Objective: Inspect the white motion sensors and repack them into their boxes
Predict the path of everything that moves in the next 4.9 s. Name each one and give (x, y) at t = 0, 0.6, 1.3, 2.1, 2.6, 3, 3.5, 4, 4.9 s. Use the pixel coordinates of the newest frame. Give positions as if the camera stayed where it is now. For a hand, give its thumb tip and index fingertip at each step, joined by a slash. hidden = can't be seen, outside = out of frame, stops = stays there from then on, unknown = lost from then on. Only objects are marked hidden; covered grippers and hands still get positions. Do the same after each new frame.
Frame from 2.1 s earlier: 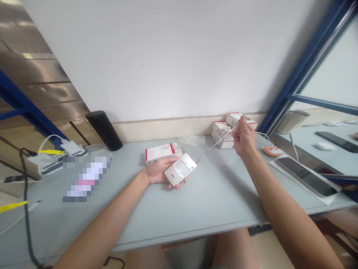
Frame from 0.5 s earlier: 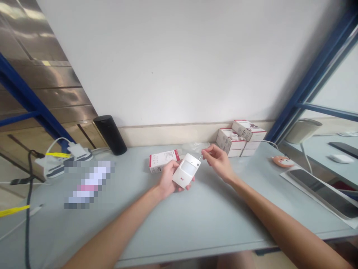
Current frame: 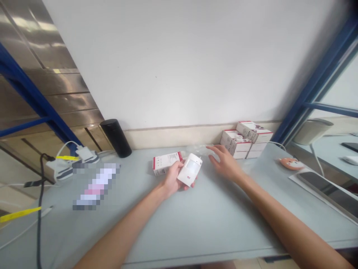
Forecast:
white motion sensor with antenna: (190, 170) (178, 160) (184, 164) (188, 169) (188, 168) (192, 169) (193, 172) (191, 167) (197, 166)
clear plastic bag: (200, 149) (203, 152) (205, 151) (208, 154) (206, 153) (208, 150) (208, 152) (197, 150) (195, 161)
left hand: (185, 165)/(194, 166) (173, 157)/(184, 156) (178, 160)/(189, 161) (183, 164)/(195, 165) (182, 163)/(195, 165) (185, 163)/(193, 151) (188, 166)/(199, 162) (187, 163)/(190, 159) (195, 169)/(196, 162)
right hand: (210, 157)/(206, 149) (217, 146)/(218, 146) (219, 146)/(224, 145) (222, 147)/(226, 143) (218, 147)/(221, 146) (219, 147)/(221, 145) (223, 146)/(227, 143) (211, 148)/(208, 148) (201, 163)/(199, 153)

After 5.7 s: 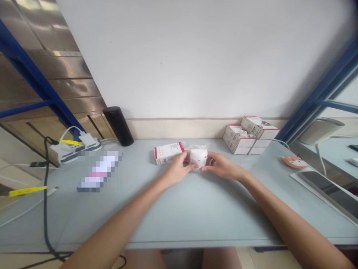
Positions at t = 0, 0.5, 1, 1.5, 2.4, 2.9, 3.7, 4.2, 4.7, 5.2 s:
white motion sensor with antenna: (198, 157) (198, 159) (182, 143) (187, 148) (195, 152) (196, 154) (194, 151) (190, 151) (191, 147) (197, 164)
clear plastic bag: (198, 155) (198, 156) (182, 143) (188, 149) (195, 151) (196, 154) (195, 151) (192, 152) (191, 147) (195, 164)
left hand: (200, 165)/(197, 154) (203, 171)/(199, 159) (182, 143)/(183, 142) (186, 146)/(187, 145) (191, 158)/(189, 143) (195, 158)/(193, 150) (198, 156)/(193, 152) (182, 144)/(191, 148) (185, 143)/(188, 151) (195, 152)/(197, 159)
right hand: (200, 170)/(197, 161) (198, 174)/(193, 165) (203, 153)/(203, 153) (207, 151)/(208, 154) (206, 152)/(207, 150) (207, 150)/(212, 156) (208, 150)/(214, 155) (209, 148)/(210, 154) (206, 151)/(210, 156) (191, 185)/(197, 143)

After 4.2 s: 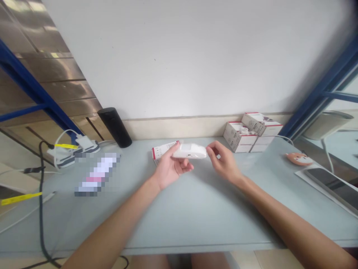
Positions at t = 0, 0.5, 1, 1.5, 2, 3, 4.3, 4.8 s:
white motion sensor with antenna: (189, 152) (189, 147) (196, 165) (210, 147) (206, 146) hidden (194, 152) hidden
clear plastic bag: (190, 152) (189, 147) (194, 165) (209, 148) (206, 146) hidden hidden hidden
red and white sensor box: (162, 152) (162, 152) (162, 152) (174, 152) (189, 155) (190, 154) (193, 155) (191, 159)
small white mounting bracket: hidden hidden hidden (246, 129) (246, 129) (246, 129) (217, 133) (196, 153)
left hand: (180, 144)/(189, 148) (183, 143)/(187, 151) (194, 152)/(196, 159) (178, 159)/(180, 143) (187, 159)/(193, 143) (195, 160)/(185, 140) (197, 164)/(188, 154) (196, 168)/(195, 159)
right hand: (208, 148)/(209, 154) (205, 151)/(210, 156) (190, 187)/(196, 143) (200, 155)/(215, 133) (202, 154)/(213, 133) (198, 159)/(195, 151) (222, 144)/(221, 134) (204, 158)/(202, 160)

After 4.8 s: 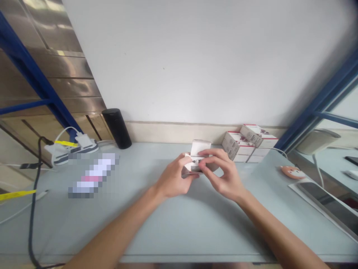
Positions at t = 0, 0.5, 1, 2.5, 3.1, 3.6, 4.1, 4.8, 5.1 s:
small packet of screws: hidden hidden hidden hidden (244, 141) (247, 138) (205, 154) (197, 154) hidden
left hand: (196, 175)/(195, 166) (195, 175)/(194, 163) (196, 172)/(192, 158) (193, 169)/(200, 156) (190, 168)/(196, 154) (190, 167)/(195, 154) (194, 169)/(202, 159) (193, 167)/(199, 156) (196, 169)/(183, 146)
right hand: (204, 165)/(202, 167) (204, 163)/(201, 165) (201, 161)/(199, 156) (239, 140)/(238, 136) (247, 146)/(243, 141) (247, 142)/(243, 136) (212, 156)/(209, 156) (205, 160)/(199, 154) (209, 156)/(207, 149)

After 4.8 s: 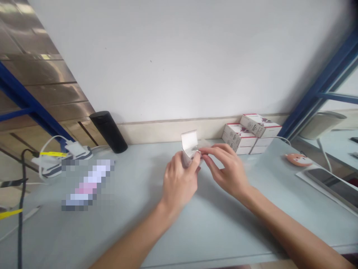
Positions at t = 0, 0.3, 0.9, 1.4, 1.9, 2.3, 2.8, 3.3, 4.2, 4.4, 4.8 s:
red and white sensor box: (191, 159) (194, 163) (196, 167) (196, 165) (187, 156) (184, 162) (166, 144) (168, 147) (163, 149) stops
red and white sensor box: (239, 136) (239, 136) (239, 136) (239, 136) (239, 136) (239, 136) (239, 136) (239, 136) (219, 151) (211, 151) (185, 155)
left hand: (193, 167)/(199, 154) (197, 168)/(180, 145) (195, 170)/(194, 152) (196, 170)/(191, 151) (183, 153)/(175, 148) (171, 153)/(169, 148) (167, 154)/(169, 149) (168, 157)/(170, 147) (164, 162)/(167, 150) (170, 163)/(172, 154) (191, 162)/(181, 150)
right hand: (206, 158)/(199, 152) (210, 153)/(207, 145) (207, 155)/(207, 140) (209, 157)/(202, 152) (196, 172)/(197, 147) (195, 173)/(186, 164) (171, 157)/(164, 153) (207, 155)/(199, 150) (229, 160)/(228, 145) (225, 153)/(223, 141) (201, 161)/(200, 145)

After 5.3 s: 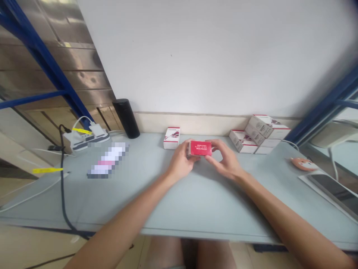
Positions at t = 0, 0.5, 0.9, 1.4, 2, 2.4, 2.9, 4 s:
red and white sensor box: (200, 149) (202, 152) (203, 151) (206, 149) (210, 151) (214, 159) (216, 161) (205, 149)
left hand: (199, 157)/(196, 143) (199, 158)/(199, 146) (198, 158)/(200, 149) (198, 159)/(203, 149) (197, 159)/(204, 141) (198, 163)/(220, 161) (200, 166)/(220, 162) (194, 154)/(202, 156)
right hand: (206, 158)/(207, 144) (208, 158)/(210, 147) (208, 158)/(210, 148) (211, 156)/(214, 149) (230, 135)/(225, 153) (221, 136)/(225, 154) (219, 138)/(221, 153) (219, 146)/(211, 144)

